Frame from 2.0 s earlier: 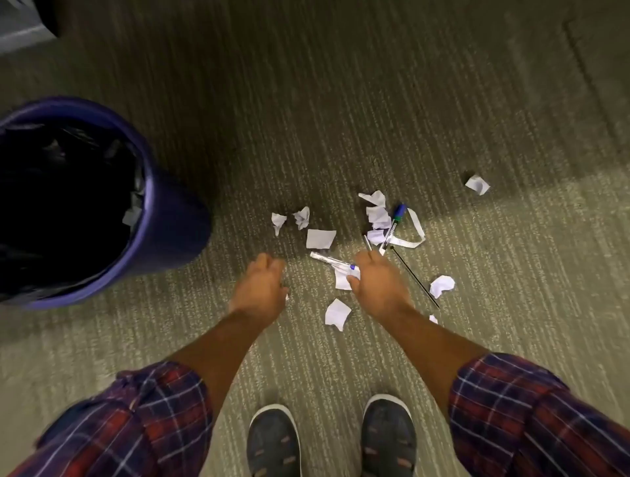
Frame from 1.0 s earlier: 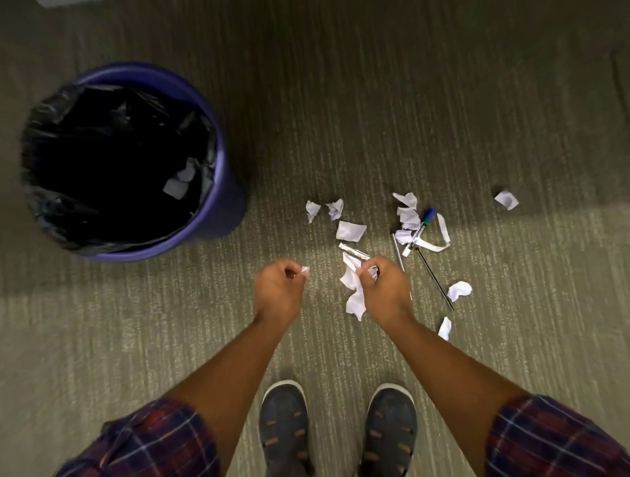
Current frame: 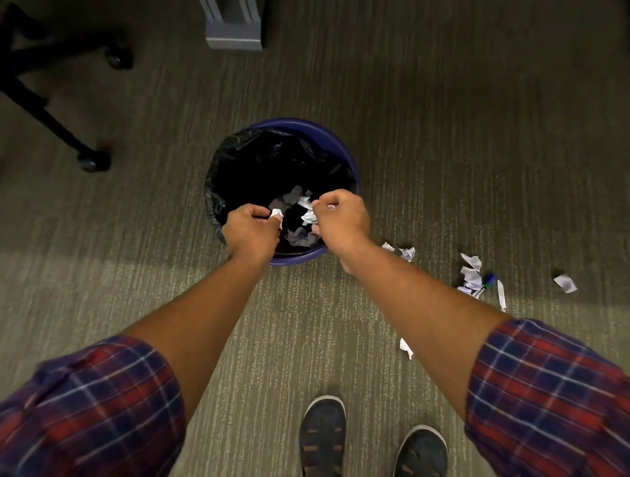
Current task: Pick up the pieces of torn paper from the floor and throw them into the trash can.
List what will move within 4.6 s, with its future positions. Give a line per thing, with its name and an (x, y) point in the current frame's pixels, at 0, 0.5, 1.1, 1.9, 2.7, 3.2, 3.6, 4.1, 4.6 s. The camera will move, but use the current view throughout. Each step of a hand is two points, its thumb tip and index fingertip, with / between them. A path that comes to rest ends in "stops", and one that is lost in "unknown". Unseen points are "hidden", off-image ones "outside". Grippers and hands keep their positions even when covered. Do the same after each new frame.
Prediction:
squarish torn paper piece: (406, 347) (406, 347) (406, 347) (423, 317) (418, 280) (431, 284) (422, 279) (432, 271) (448, 261)
small crumpled paper scrap: (408, 254) (408, 254) (408, 254) (408, 254) (412, 256) (399, 271) (385, 277) (374, 283) (393, 284)
flat rectangular paper piece: (430, 281) (430, 281) (430, 281) (430, 281) (419, 281) (426, 280) (424, 279) (415, 284) (451, 273)
left hand: (276, 212)/(272, 216) (284, 193)/(282, 191) (397, 271)/(394, 259) (385, 254)/(384, 255) (410, 255)/(404, 261) (398, 273)/(396, 276) (385, 277)/(381, 283) (372, 286)/(371, 290) (383, 283)/(385, 284)
right hand: (316, 204)/(313, 204) (371, 208)/(363, 200) (422, 335)/(430, 325) (428, 311)/(434, 299) (418, 285)/(427, 275) (433, 286)/(438, 287) (423, 285)/(428, 287) (421, 286)/(418, 284) (444, 265)/(452, 263)

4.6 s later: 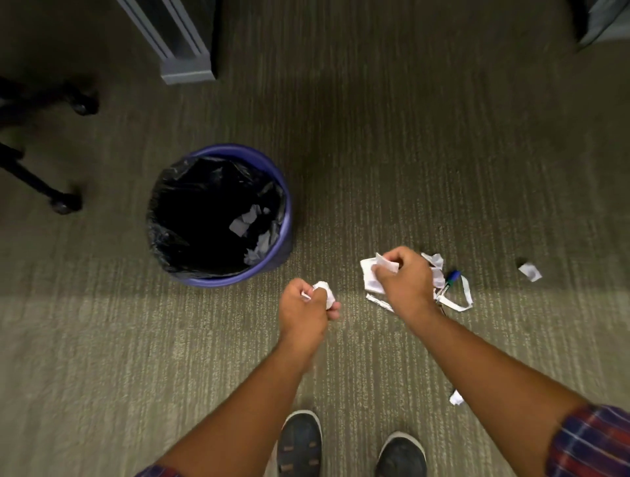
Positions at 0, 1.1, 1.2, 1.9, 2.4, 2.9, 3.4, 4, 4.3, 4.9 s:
rounded crumpled paper scrap: (479, 349) (479, 349) (479, 349) (479, 349) (476, 353) (485, 314) (518, 273) (519, 267) (520, 267) (405, 242)
narrow crumpled paper scrap: (456, 397) (456, 397) (456, 397) (456, 397) (463, 383) (447, 329) (442, 307) (437, 281) (434, 269) (358, 255)
small square paper scrap: (530, 271) (530, 271) (530, 271) (530, 271) (530, 271) (530, 271) (524, 267) (525, 264) (526, 266) (398, 229)
pointed twisted paper scrap: (433, 260) (433, 260) (433, 260) (433, 260) (433, 260) (433, 260) (433, 260) (431, 264) (433, 257) (341, 245)
left hand: (317, 293)/(314, 295) (181, 208)/(183, 207) (191, 204)/(193, 200) (449, 350)/(445, 342) (472, 381)/(458, 372) (448, 325)/(449, 323) (451, 288)/(432, 249) (430, 267)/(430, 264) (436, 266)/(439, 259) (346, 242)/(345, 241)
right hand: (377, 269)/(381, 267) (260, 187)/(263, 174) (289, 184)/(288, 175) (513, 333)/(503, 324) (491, 356)/(472, 338) (489, 313)/(490, 312) (519, 274)/(525, 277) (527, 270)/(522, 270) (521, 270)/(519, 270) (393, 239)/(399, 239)

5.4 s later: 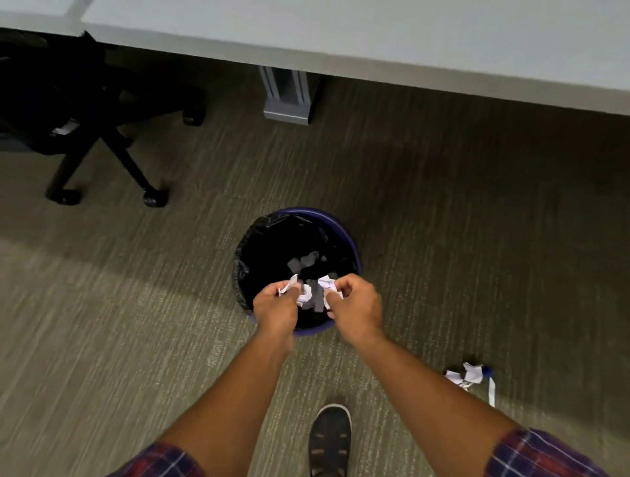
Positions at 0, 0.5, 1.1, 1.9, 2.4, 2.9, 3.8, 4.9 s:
creased white paper piece: (474, 373) (474, 373) (474, 373) (474, 373) (474, 373) (469, 375) (414, 313) hidden
folded lilac-white paper scrap: (454, 377) (454, 377) (454, 377) (454, 377) (454, 366) (444, 370) (390, 318) hidden
long white paper strip: (491, 393) (491, 393) (491, 393) (491, 393) (486, 394) (463, 369) (424, 304) hidden
left hand: (297, 286)/(297, 286) (279, 270)/(273, 261) (381, 306)/(386, 288) (459, 386)/(456, 374) (460, 368)/(454, 363) (448, 370)/(440, 364) (388, 320)/(394, 322) (296, 288)/(295, 280)
right hand: (326, 291)/(329, 293) (309, 276)/(320, 265) (414, 343)/(418, 329) (481, 416)/(488, 394) (494, 404)/(491, 403) (486, 384)/(474, 366) (420, 318)/(423, 321) (339, 297)/(339, 287)

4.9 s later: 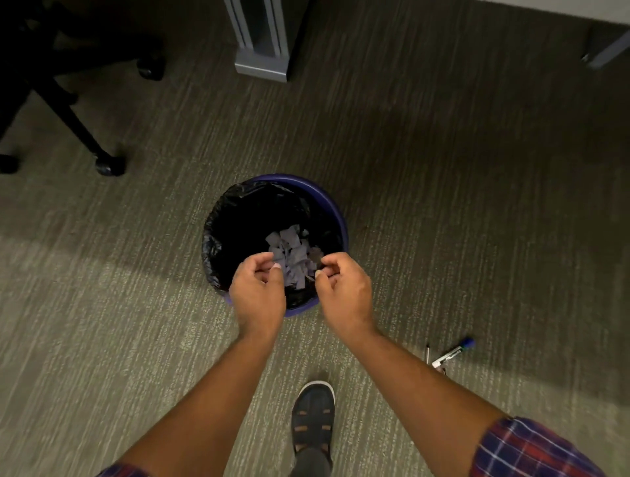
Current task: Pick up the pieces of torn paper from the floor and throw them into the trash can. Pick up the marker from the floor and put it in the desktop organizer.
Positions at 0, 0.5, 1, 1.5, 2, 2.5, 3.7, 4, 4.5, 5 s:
white marker with blue cap: (398, 353) (398, 353) (398, 353) (408, 370) (419, 347) (501, 331) outside hidden hidden outside
marker with blue cap and green band: (453, 352) (453, 352) (453, 352) (450, 350) (465, 341) (511, 325) outside hidden hidden outside
left hand: (276, 265)/(274, 256) (382, 302)/(383, 289) (405, 359)/(411, 348) (395, 367)/(406, 353) (420, 346)/(421, 344) (503, 332)/(509, 323) outside unknown
right hand: (324, 274)/(324, 263) (414, 315)/(412, 309) (461, 351)/(464, 359) (449, 349)/(457, 359) (461, 340)/(470, 344) (514, 330)/(514, 330) unknown

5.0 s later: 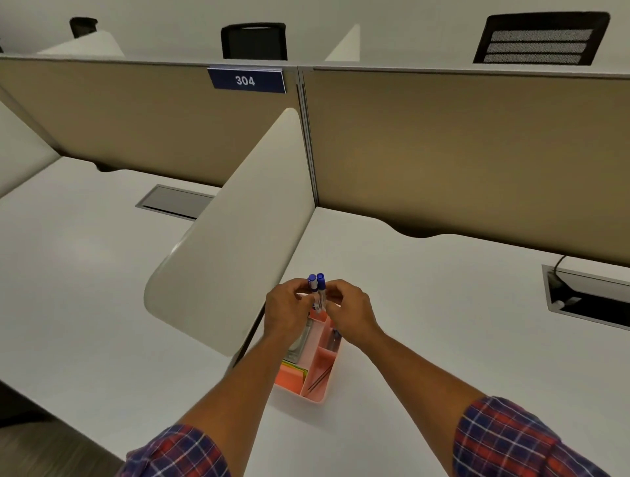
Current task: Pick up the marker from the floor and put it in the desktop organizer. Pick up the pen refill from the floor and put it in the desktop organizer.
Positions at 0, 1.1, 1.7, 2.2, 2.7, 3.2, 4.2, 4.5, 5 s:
white marker with blue cap: (314, 293) (310, 308) stops
marker with blue cap and green band: (322, 293) (319, 316) stops
left hand: (312, 298)/(313, 285) (317, 340)/(301, 307) outside outside outside outside outside outside outside
right hand: (320, 301)/(321, 290) (353, 342)/(364, 319) outside outside outside outside outside outside outside

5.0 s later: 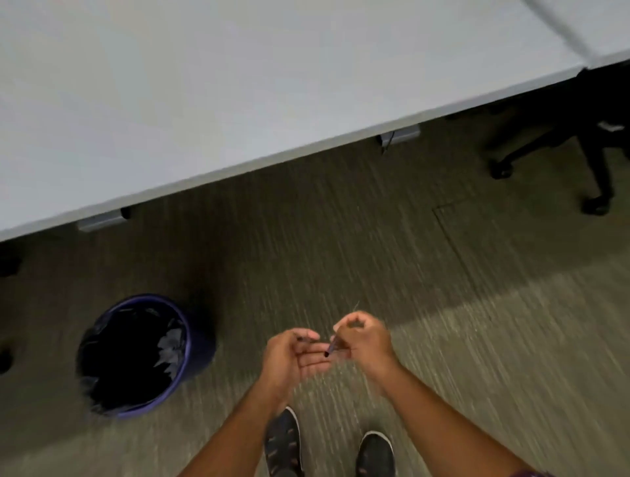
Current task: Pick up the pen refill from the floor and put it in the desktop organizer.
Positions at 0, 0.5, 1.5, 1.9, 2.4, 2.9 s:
thin silver pen refill: (306, 339) (287, 323) outside outside outside outside
thin dark pen refill: (337, 339) (337, 306) outside outside outside outside
left hand: (301, 333)/(319, 339) (293, 331)/(273, 292) outside outside outside outside
right hand: (339, 329)/(340, 330) (338, 314)/(337, 292) outside outside outside outside

